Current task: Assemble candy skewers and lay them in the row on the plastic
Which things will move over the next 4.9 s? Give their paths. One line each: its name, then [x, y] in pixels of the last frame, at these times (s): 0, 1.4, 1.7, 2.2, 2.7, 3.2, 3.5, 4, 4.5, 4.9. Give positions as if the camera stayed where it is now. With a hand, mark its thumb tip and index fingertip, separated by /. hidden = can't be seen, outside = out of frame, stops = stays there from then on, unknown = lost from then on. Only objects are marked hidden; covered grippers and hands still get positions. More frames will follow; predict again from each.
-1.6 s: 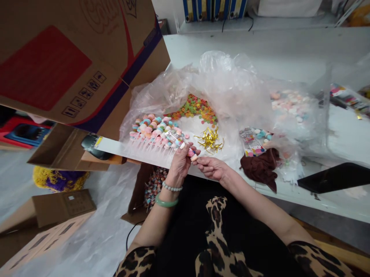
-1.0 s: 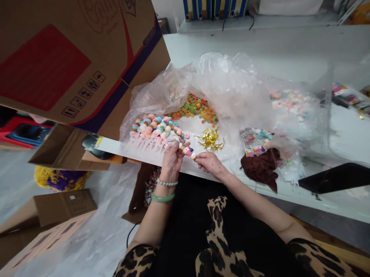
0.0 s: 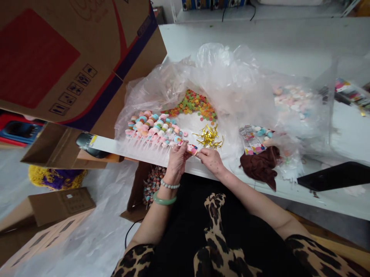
pastel marshmallow candy skewer: [185, 146] [184, 146] [187, 153] [186, 172] [190, 171] [190, 163] [186, 162] [184, 159] [184, 162] [191, 165]
clear printed candy wrapper: [184, 145] [184, 146] [187, 153] [186, 172] [190, 171] [190, 163] [186, 162] [184, 159] [184, 162] [191, 165]
left hand: [187, 142]/[187, 143] [188, 148]/[192, 152] [199, 164]/[198, 165] [199, 183]/[201, 189] [202, 180]/[202, 177] [201, 172]/[203, 170] [197, 170]/[200, 164] [195, 168]/[199, 163] [192, 163]/[196, 166] [203, 173]/[205, 169]
right hand: [196, 153]/[200, 161] [197, 156]/[194, 160] [202, 167]/[202, 173] [204, 182]/[202, 185] [207, 182]/[202, 181] [206, 172]/[206, 173] [199, 174]/[205, 180] [196, 175]/[196, 174] [198, 178]/[194, 173] [203, 167]/[203, 177]

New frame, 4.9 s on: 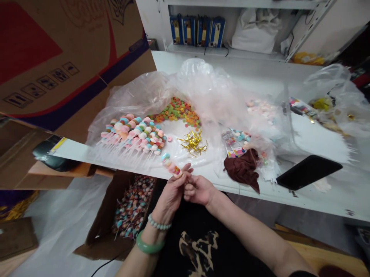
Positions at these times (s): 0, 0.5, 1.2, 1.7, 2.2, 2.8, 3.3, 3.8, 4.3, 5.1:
pastel marshmallow candy skewer: [172, 168] [190, 161] [168, 156] [170, 158] [170, 158] [176, 158] [177, 160] [180, 158] [182, 158] [182, 230]
clear printed candy wrapper: [172, 168] [190, 161] [168, 156] [170, 158] [170, 158] [176, 158] [177, 160] [180, 158] [182, 158] [183, 233]
gold twist tie: hidden hidden hidden hidden [203, 148] [172, 165] [185, 161] [184, 160] [174, 167] hidden
left hand: [185, 175]/[188, 172] [188, 176]/[188, 181] [170, 166]/[169, 173] [169, 169]/[169, 175] [169, 169]/[169, 175] [177, 168]/[176, 175] [178, 169]/[177, 175] [180, 168]/[178, 174] [180, 167]/[177, 176] [170, 204]/[164, 206]
right hand: [186, 170]/[186, 183] [182, 165]/[186, 164] [211, 144]/[206, 148] [207, 149]/[203, 151] [205, 146]/[202, 146] [178, 168]/[176, 168] [187, 162]/[187, 164] [188, 160]/[186, 162] [181, 169]/[179, 169] [173, 204]/[175, 207]

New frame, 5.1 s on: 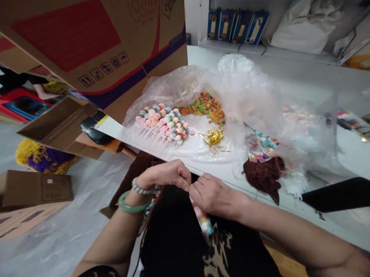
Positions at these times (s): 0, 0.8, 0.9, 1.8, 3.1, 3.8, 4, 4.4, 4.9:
pastel marshmallow candy skewer: [201, 215] [197, 175] [194, 180] hidden hidden hidden hidden hidden hidden
clear printed candy wrapper: [202, 219] [196, 174] [192, 180] hidden hidden hidden hidden hidden hidden
clear printed candy wrapper: hidden hidden hidden hidden [194, 164] [175, 152] [163, 155] [160, 159] [165, 157]
left hand: [192, 190]/[187, 190] [193, 181]/[188, 188] [189, 183]/[184, 186] [203, 175]/[197, 181] [193, 155]/[191, 159] [177, 151]/[179, 154] [165, 152]/[167, 155] [161, 152]/[161, 159] [167, 154]/[168, 157]
right hand: [194, 191]/[194, 195] [192, 178]/[195, 179] [188, 180]/[189, 184] [261, 151]/[264, 148] [194, 160]/[197, 163] [181, 152]/[183, 159] [168, 132]/[170, 137] [162, 127]/[164, 123] [183, 135]/[185, 132]

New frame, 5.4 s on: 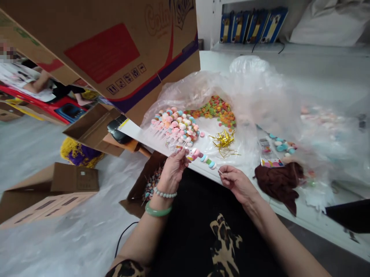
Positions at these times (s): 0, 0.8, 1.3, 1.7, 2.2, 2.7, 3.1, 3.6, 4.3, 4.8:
clear printed candy wrapper: [184, 151] [187, 152] [185, 151] [187, 149] [189, 151] [206, 158] [205, 156] [209, 159] [209, 159] [195, 152]
pastel marshmallow candy skewer: [204, 158] [214, 161] [208, 164] [207, 164] [215, 150] [214, 145] [215, 144] [214, 146] [215, 145] [222, 159]
left hand: [186, 148]/[185, 152] [187, 146]/[187, 148] [184, 144]/[185, 149] [186, 144]/[188, 147] [191, 148]/[192, 147] [209, 158]/[211, 154] [203, 151]/[205, 153] [211, 158]/[210, 159] [210, 157]/[208, 159] [194, 150]/[195, 153]
right hand: [222, 178]/[220, 174] [233, 175]/[230, 176] [227, 177]/[223, 178] [225, 177]/[221, 178] [221, 170]/[222, 171] [217, 164]/[218, 163] [217, 162]/[219, 162] [218, 162]/[220, 163] [219, 160]/[220, 161] [234, 175]/[231, 174]

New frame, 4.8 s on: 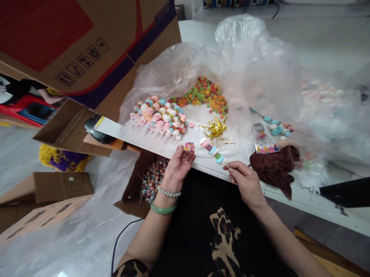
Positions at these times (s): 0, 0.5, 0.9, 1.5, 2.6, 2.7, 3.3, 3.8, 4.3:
clear printed candy wrapper: [184, 146] [184, 146] [185, 147] [186, 148] [187, 147] [188, 147] [192, 148] stops
pastel marshmallow candy skewer: [214, 152] [204, 154] [201, 155] [197, 157] [199, 156] [200, 156] [198, 153] [196, 156] [196, 156]
left hand: [182, 145]/[184, 147] [183, 143]/[185, 147] [190, 148]/[192, 148] [189, 148]/[193, 154] [189, 146]/[188, 145] [191, 147]/[189, 146] [197, 151]/[197, 152] [187, 141]/[190, 144] [193, 145]/[196, 147]
right hand: [229, 168]/[225, 168] [231, 172]/[221, 168] [220, 170]/[217, 173] [214, 172]/[212, 175] [220, 167]/[216, 169] [222, 167]/[217, 169] [207, 169]/[210, 170] stops

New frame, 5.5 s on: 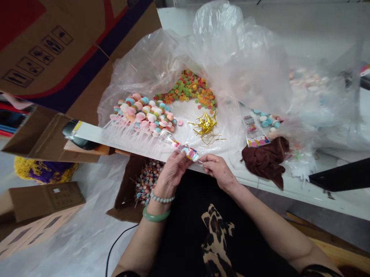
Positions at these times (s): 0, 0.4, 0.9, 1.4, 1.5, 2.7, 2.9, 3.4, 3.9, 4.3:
clear printed candy wrapper: [179, 147] [179, 153] [183, 154] [181, 152] [181, 151] [186, 145] [185, 147] [179, 148] [178, 148] [181, 145]
pastel marshmallow candy skewer: [186, 152] [184, 157] [187, 156] [184, 154] [185, 154] [186, 145] [185, 147] [179, 148] [178, 148] [182, 147]
left hand: [185, 149]/[187, 148] [176, 144]/[182, 143] [181, 145]/[184, 144] [181, 144]/[186, 145] [181, 144]/[185, 145] [202, 162]/[200, 164] [205, 168]/[203, 168] [197, 154]/[195, 157] [195, 155]/[196, 156] [195, 156]/[198, 150]
right hand: [202, 165]/[198, 165] [198, 162]/[201, 171] [197, 161]/[202, 171] [189, 159]/[193, 168] [192, 160]/[194, 168] [201, 160]/[197, 156] [204, 160]/[197, 158] [200, 165]/[195, 166] [197, 155]/[196, 153] [192, 160]/[195, 158]

